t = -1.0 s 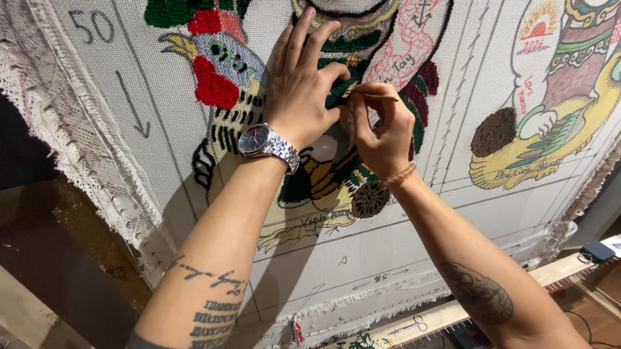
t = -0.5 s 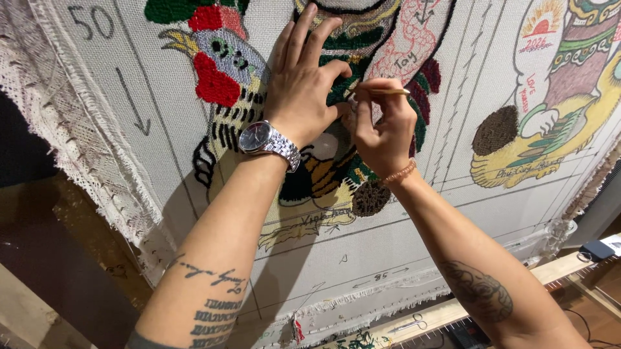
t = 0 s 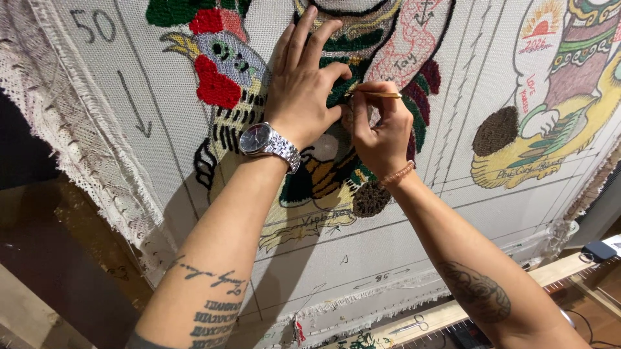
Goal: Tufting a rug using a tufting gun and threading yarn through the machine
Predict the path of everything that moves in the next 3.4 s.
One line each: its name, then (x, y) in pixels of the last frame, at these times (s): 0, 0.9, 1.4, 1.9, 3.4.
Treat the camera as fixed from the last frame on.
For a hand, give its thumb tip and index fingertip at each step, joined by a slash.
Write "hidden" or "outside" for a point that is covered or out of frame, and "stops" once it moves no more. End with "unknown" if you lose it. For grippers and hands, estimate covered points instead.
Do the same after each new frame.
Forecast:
thin gold hook tool: (376, 94) (376, 94) (389, 91) (394, 93) (388, 94)
right hand: (359, 94)/(357, 93) (358, 94)/(356, 91) (368, 90)/(369, 87) stops

